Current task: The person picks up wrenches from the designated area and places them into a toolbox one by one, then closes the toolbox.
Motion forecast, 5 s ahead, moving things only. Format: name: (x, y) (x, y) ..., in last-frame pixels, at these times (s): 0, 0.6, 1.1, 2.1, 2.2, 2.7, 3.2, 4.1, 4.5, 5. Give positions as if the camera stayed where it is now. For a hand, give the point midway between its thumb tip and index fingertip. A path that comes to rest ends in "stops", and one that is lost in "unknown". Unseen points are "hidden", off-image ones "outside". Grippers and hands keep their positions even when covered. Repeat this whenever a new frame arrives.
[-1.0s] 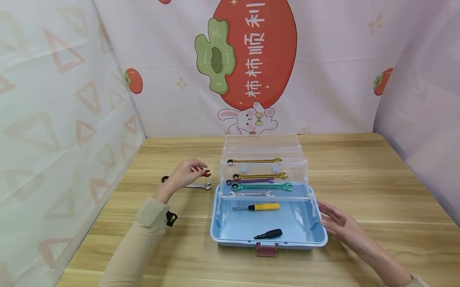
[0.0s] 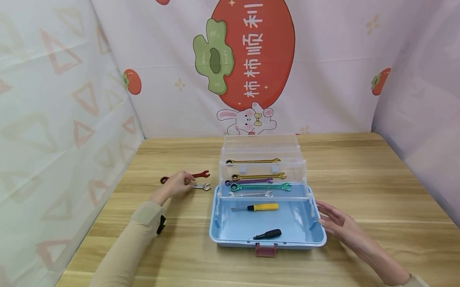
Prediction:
silver open-end wrench: (193, 187) (193, 187) (192, 187) (192, 188) (192, 189) (192, 188) (190, 182) (190, 169) (193, 163) (200, 155)
left hand: (193, 185) (193, 188) (193, 188) (191, 191) (191, 191) (190, 191) (187, 186) (189, 173) (192, 166) (200, 158)

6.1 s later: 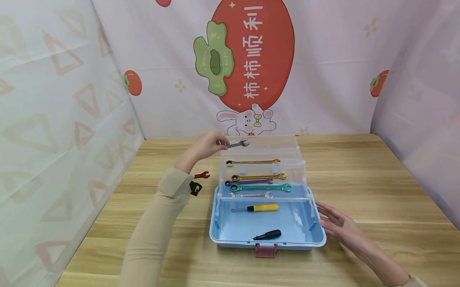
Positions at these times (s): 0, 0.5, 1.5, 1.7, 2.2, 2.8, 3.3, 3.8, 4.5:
silver open-end wrench: (229, 146) (242, 145) (263, 149) (265, 152) (267, 155) (266, 156) (266, 156) (266, 156) (262, 157)
left hand: (228, 148) (242, 147) (265, 151) (266, 153) stops

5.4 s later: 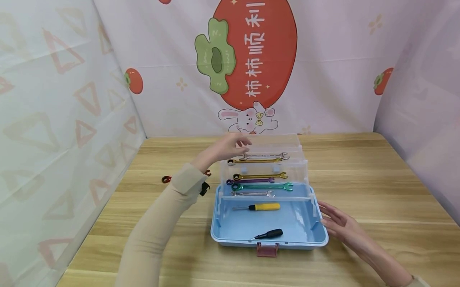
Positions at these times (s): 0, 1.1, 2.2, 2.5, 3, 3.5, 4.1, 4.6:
red ratchet wrench: (169, 179) (169, 179) (191, 175) stops
left hand: (250, 148) (211, 158) (192, 173) (191, 174) (190, 177) stops

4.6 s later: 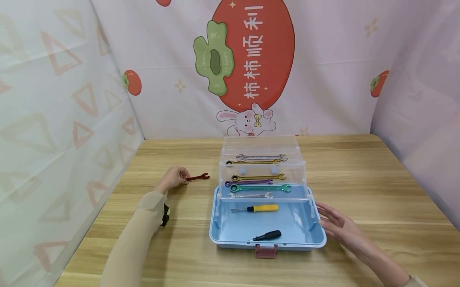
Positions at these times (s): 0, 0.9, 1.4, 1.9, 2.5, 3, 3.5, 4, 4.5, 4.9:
red ratchet wrench: (188, 179) (188, 175) (190, 168) (193, 162) (200, 151) (211, 145) (225, 142) (239, 139) (250, 138) (254, 138)
left hand: (187, 182) (187, 178) (190, 171) (192, 164) (200, 153) (211, 147) (225, 144) (238, 140) (249, 140) (255, 140)

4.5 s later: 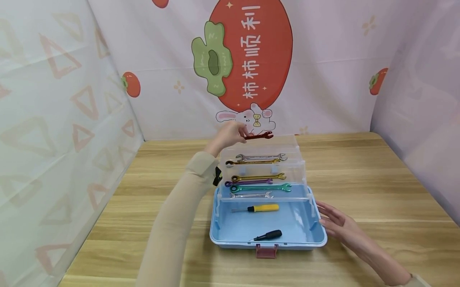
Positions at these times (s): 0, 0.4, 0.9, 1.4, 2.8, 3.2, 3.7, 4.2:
red ratchet wrench: (249, 138) (253, 137) (256, 142) (257, 146) (252, 148) stops
left hand: (248, 140) (254, 140) (257, 144) (257, 147) (255, 146) (250, 144) (234, 145) (217, 149)
right hand: (319, 212) (320, 212) (319, 213) (319, 213) (319, 212) (322, 203) (322, 184) (316, 170)

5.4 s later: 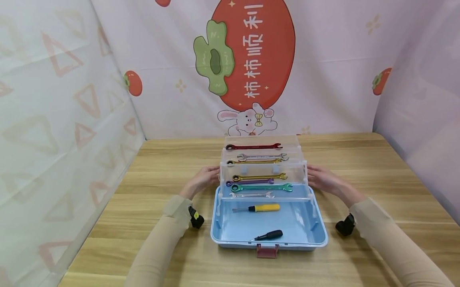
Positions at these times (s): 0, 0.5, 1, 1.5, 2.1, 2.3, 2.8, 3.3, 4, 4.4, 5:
clear toolbox lid with folding trays: (263, 164) (263, 164) (264, 164) (264, 164) (264, 160) (264, 159) (264, 158) (264, 158) (265, 160) (267, 170) (267, 190)
left hand: (221, 169) (221, 169) (221, 168) (220, 166) (219, 162) (218, 162) (216, 163) (213, 167) (210, 164) (211, 175) (212, 191)
right hand: (306, 167) (305, 167) (305, 167) (306, 165) (308, 161) (309, 161) (311, 162) (317, 165) (326, 163) (325, 174) (326, 193)

